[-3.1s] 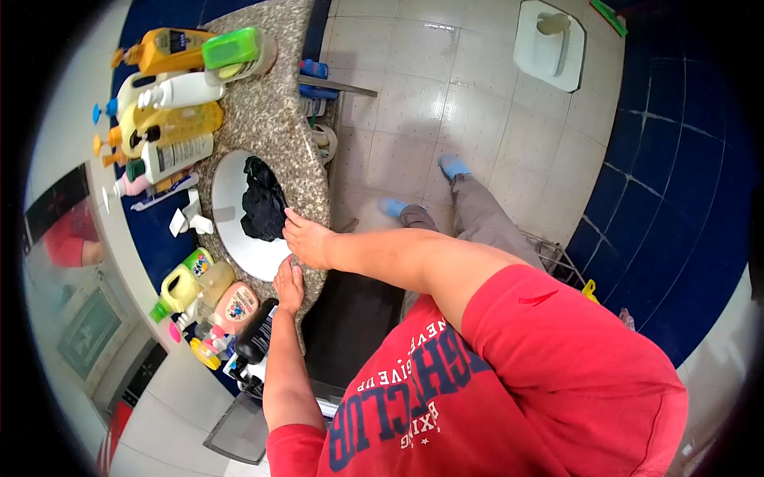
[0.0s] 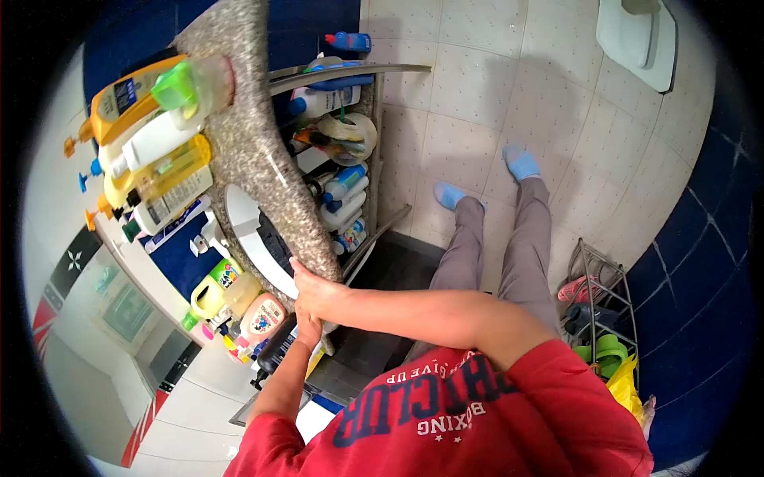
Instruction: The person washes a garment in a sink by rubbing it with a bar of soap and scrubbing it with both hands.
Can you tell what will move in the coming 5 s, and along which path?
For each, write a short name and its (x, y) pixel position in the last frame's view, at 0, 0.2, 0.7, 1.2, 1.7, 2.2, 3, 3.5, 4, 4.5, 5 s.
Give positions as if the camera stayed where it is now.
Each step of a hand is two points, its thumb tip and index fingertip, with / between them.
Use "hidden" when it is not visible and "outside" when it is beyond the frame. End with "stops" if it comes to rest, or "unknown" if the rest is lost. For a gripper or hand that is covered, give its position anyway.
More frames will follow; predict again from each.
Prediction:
black garment: (275, 242) (275, 242) (275, 242) (275, 242) (232, 293) (170, 333) (272, 255) (280, 233) (294, 216) (310, 205) (274, 241)
green soap bar: (174, 87) (174, 87) (174, 87) (174, 87) (174, 87) (174, 87) (174, 87) (174, 87) (174, 93) (176, 98) (223, 223)
right hand: (311, 302)/(306, 289) (315, 303)/(311, 287) (308, 302)/(304, 286) (305, 309)/(295, 293) (185, 374)/(182, 367) (117, 379)/(117, 382) (218, 277)/(214, 269) (230, 245)/(228, 241) (179, 104)/(146, 96) (177, 104)/(141, 104) (215, 247)/(198, 202)

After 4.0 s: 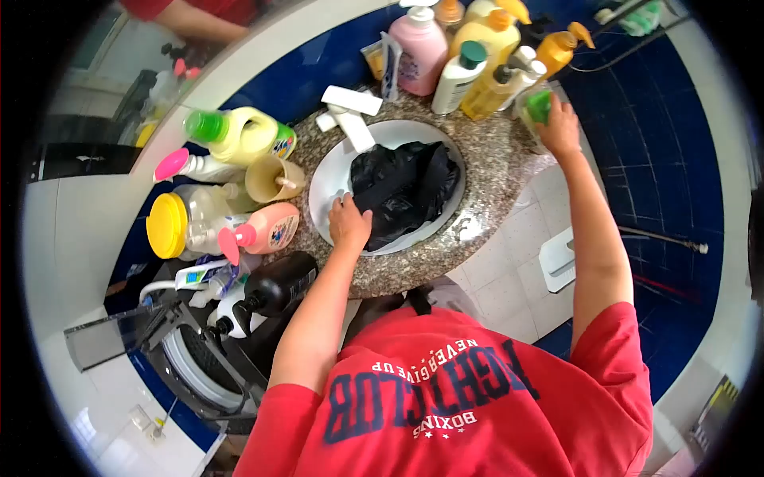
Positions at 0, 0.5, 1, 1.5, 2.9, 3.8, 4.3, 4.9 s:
black garment: (402, 188) (402, 191) (397, 191) (385, 204) (385, 180) (379, 209) (382, 209) (376, 194)
green soap bar: (541, 107) (538, 108) (467, 165) (417, 146) (412, 195) (401, 176) (387, 164) (397, 171)
left hand: (367, 213)/(349, 196) (361, 217)/(346, 203) (361, 235)/(350, 218) (340, 248)/(329, 230) (392, 200)/(385, 200) (346, 223)/(346, 233) (336, 237)/(344, 237) (343, 203)/(346, 196)
right hand: (543, 122)/(553, 94) (545, 122)/(547, 85) (458, 169)/(477, 135) (418, 168)/(412, 133) (409, 196)/(403, 188) (400, 195)/(413, 167) (388, 185)/(396, 156) (386, 177)/(406, 164)

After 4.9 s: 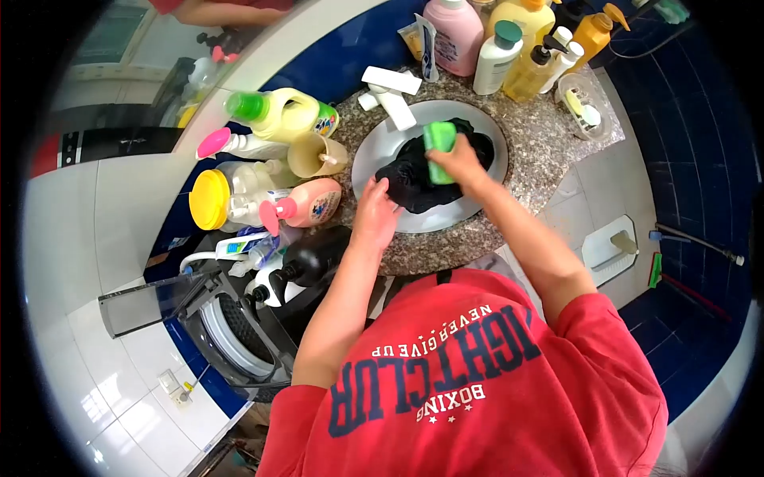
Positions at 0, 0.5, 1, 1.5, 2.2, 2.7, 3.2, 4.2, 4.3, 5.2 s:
black garment: (418, 173) (421, 160) (420, 168) (425, 152) (428, 152) (423, 168) (449, 149) (436, 156) (432, 155) (426, 178)
green soap bar: (439, 150) (444, 175) (458, 156) (460, 145) (412, 179) (438, 143) (426, 173) (421, 168) (410, 172) (458, 132)
left hand: (383, 179)/(386, 173) (368, 169)/(371, 163) (386, 183)/(376, 165) (439, 190)/(440, 171) (415, 236)/(426, 221) (426, 197)/(425, 182) (400, 149)/(421, 157) (396, 198)/(399, 178) (393, 202)/(394, 181) (404, 211)/(404, 200)
right hand: (428, 156)/(448, 144) (428, 185)/(453, 174) (473, 160)/(468, 145) (473, 165)/(477, 141) (435, 185)/(429, 162) (443, 163)/(456, 145) (429, 187)/(437, 167) (419, 177)/(434, 159) (411, 186)/(425, 166) (444, 147)/(465, 135)

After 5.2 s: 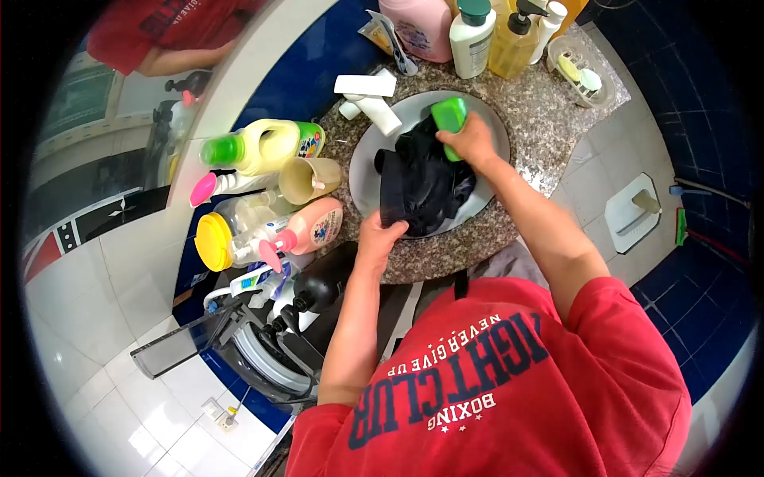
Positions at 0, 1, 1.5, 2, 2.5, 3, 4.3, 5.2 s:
black garment: (423, 181) (409, 186) (428, 187) (426, 176) (434, 176) (433, 151) (432, 182) (404, 172)
green soap bar: (450, 123) (449, 121) (425, 137) (440, 150) (441, 132) (407, 179) (467, 146) (487, 122)
left hand: (405, 221)/(405, 208) (352, 228)/(363, 201) (410, 230)/(412, 210) (412, 191)/(389, 157) (418, 173)/(414, 164) (399, 206)/(391, 194) (443, 171)/(421, 152) (386, 209)/(375, 174)
right hand: (438, 142)/(458, 124) (445, 143)/(461, 126) (438, 157)/(441, 135) (442, 172)/(456, 154) (450, 149)/(453, 119) (421, 192)/(428, 163) (462, 149)/(457, 135) (480, 104)/(473, 91)

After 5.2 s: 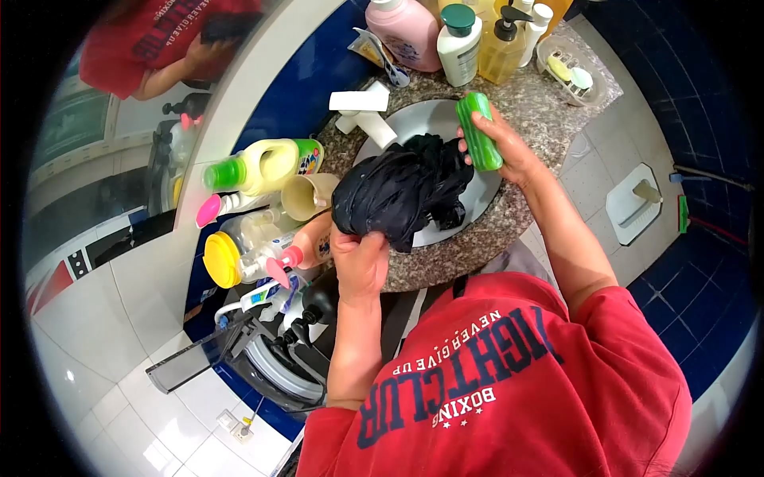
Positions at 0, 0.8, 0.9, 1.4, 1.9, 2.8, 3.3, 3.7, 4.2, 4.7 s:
black garment: (400, 188) (421, 200) (428, 166) (415, 190) (426, 166) (440, 164) (417, 173) (447, 179) (433, 191) (431, 192)
green soap bar: (479, 131) (405, 163) (394, 202) (416, 155) (403, 185) (489, 160) (485, 173) (512, 171) (480, 154) (443, 135)
left hand: (385, 225)/(372, 193) (409, 220)/(401, 207) (411, 224)/(404, 210) (415, 243)/(425, 227) (411, 248)/(420, 238) (442, 181)/(444, 172) (458, 182)/(444, 165) (433, 171)/(434, 157) (413, 220)/(413, 211) (402, 236)/(400, 212)
right hand: (471, 115)/(464, 100) (415, 176)/(407, 151) (406, 206)/(390, 181) (422, 175)/(418, 140) (418, 195)/(404, 169) (477, 153)/(489, 128) (474, 168)/(483, 138) (504, 161)/(511, 135) (465, 148)/(477, 120) (445, 153)/(440, 130)

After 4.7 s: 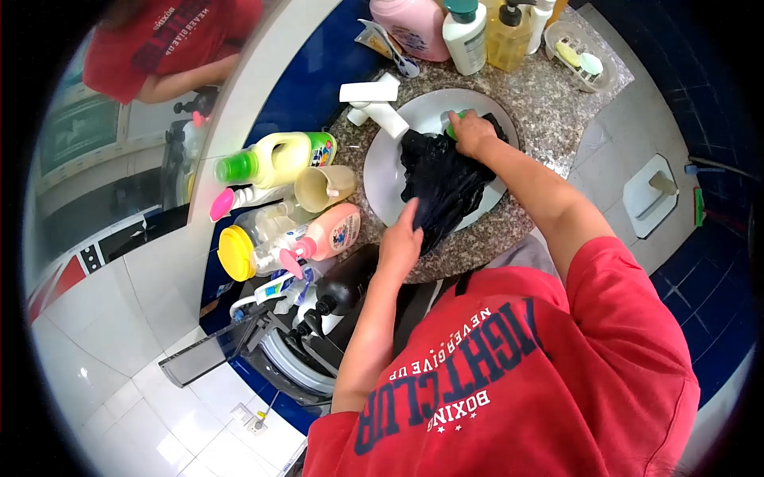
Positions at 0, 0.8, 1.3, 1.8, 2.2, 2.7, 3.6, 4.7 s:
black garment: (444, 181) (441, 177) (453, 161) (451, 169) (452, 166) (421, 176) (448, 166) (447, 166)
green soap bar: (456, 125) (441, 177) (419, 195) (458, 142) (475, 154) (432, 168) (464, 129) (477, 141)
left hand: (416, 226)/(413, 202) (405, 242)/(423, 238) (410, 245)/(427, 243) (438, 179)/(422, 162) (419, 177)/(418, 166) (394, 223)/(377, 208) (431, 183)/(424, 168) (452, 170)/(450, 161)
right hand: (458, 142)/(453, 120) (453, 192)/(435, 166) (426, 199)/(410, 178) (468, 156)/(459, 136) (470, 166)/(476, 132) (438, 183)/(425, 160) (465, 138)/(465, 115) (469, 145)/(480, 116)

